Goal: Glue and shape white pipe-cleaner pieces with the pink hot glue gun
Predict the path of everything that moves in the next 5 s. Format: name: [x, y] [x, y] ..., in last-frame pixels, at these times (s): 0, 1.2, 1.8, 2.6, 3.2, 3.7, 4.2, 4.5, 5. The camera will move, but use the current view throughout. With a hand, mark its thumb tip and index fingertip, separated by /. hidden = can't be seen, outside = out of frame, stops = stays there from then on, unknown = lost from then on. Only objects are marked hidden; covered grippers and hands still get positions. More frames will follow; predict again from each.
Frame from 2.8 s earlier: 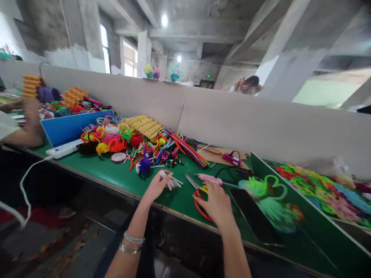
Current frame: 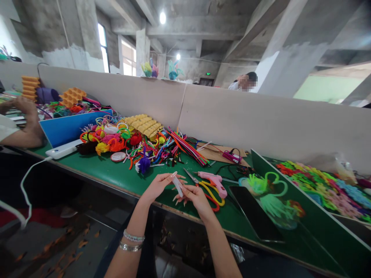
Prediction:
left hand: [176, 175]/[183, 177] [174, 180]/[174, 183] [175, 181]/[177, 182] [172, 176]/[173, 176] [175, 179]/[178, 180] [178, 182]/[182, 178] [176, 177]/[179, 177] [174, 178]/[177, 180] [176, 177]/[176, 178]
right hand: [181, 186]/[175, 189] [180, 192]/[176, 198] [181, 192]/[178, 200] [179, 188]/[175, 188] [178, 190]/[175, 193] [178, 190]/[174, 188] [181, 187]/[179, 187] [183, 186]/[182, 190] [182, 189]/[178, 186]

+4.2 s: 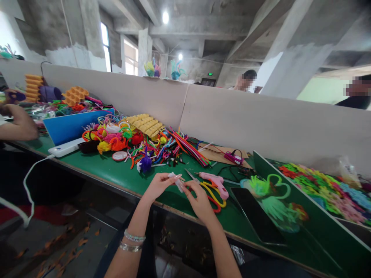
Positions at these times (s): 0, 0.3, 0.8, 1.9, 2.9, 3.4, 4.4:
white pipe-cleaner pieces: [178, 182] [176, 183] [177, 183] [177, 179] [169, 171] stops
pink hot glue gun: [216, 181] [216, 181] [216, 181] [215, 180] [220, 173] [208, 175] [205, 176]
left hand: [179, 177]/[182, 177] [177, 178]/[179, 180] [178, 178]/[179, 179] [176, 175]/[177, 175] [172, 171]/[174, 170] [171, 169]/[173, 166] [173, 170]/[174, 172]
right hand: [184, 187]/[181, 188] [186, 187]/[185, 191] [184, 190]/[180, 187] [213, 184]/[223, 189] [211, 183]/[223, 178] [202, 184]/[212, 180] [203, 185]/[209, 180]

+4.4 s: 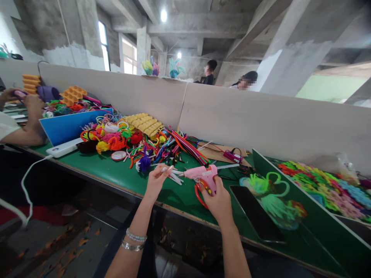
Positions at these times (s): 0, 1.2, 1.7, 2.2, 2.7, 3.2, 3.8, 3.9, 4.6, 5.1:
white pipe-cleaner pieces: [169, 169] [171, 170] [171, 170] [171, 169] [169, 167] [166, 166] [170, 166] [171, 166] [188, 173] [187, 176]
pink hot glue gun: [204, 175] [205, 174] [205, 174] [206, 174] [203, 177] [219, 177] [216, 178] [219, 180] stops
left hand: [172, 169]/[173, 171] [170, 168]/[171, 169] [169, 168]/[170, 169] [168, 167]/[170, 168] [166, 166]/[167, 166] [162, 164]/[163, 163] [165, 164]/[165, 161] [166, 164]/[166, 161] [179, 172]/[181, 168] [176, 171]/[181, 167]
right hand: [201, 183]/[208, 178] [202, 183]/[209, 178] [203, 183]/[210, 178] [202, 183]/[210, 179] [201, 184]/[210, 179] [213, 183]/[220, 184] [215, 181]/[223, 179] [205, 180]/[208, 177] [188, 181]/[185, 177] [192, 182]/[190, 180]

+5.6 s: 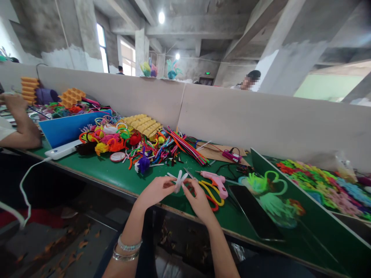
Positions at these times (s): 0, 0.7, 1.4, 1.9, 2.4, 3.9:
right hand: [184, 186]/[181, 183] [184, 185]/[181, 182] [187, 182]/[190, 177] stops

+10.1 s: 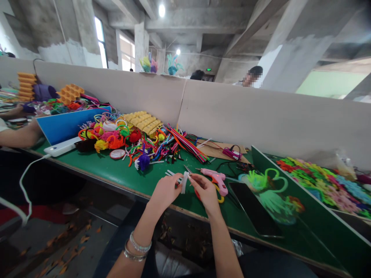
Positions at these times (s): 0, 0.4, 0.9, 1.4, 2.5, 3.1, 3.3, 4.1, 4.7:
left hand: [181, 185]/[185, 180] [181, 186]/[185, 180] [181, 186]/[185, 180] [181, 186]/[185, 179] [180, 185]/[184, 179] [181, 185]/[184, 179] [181, 185]/[184, 179] [181, 180]/[180, 174] [186, 179]/[189, 177]
right hand: [190, 180]/[190, 175] [190, 180]/[190, 175] [190, 180]/[190, 175] [190, 180]/[190, 175] [190, 180]/[190, 175] [190, 180]/[189, 176] [190, 180]/[189, 176] [186, 183]/[183, 179] [186, 183]/[184, 178]

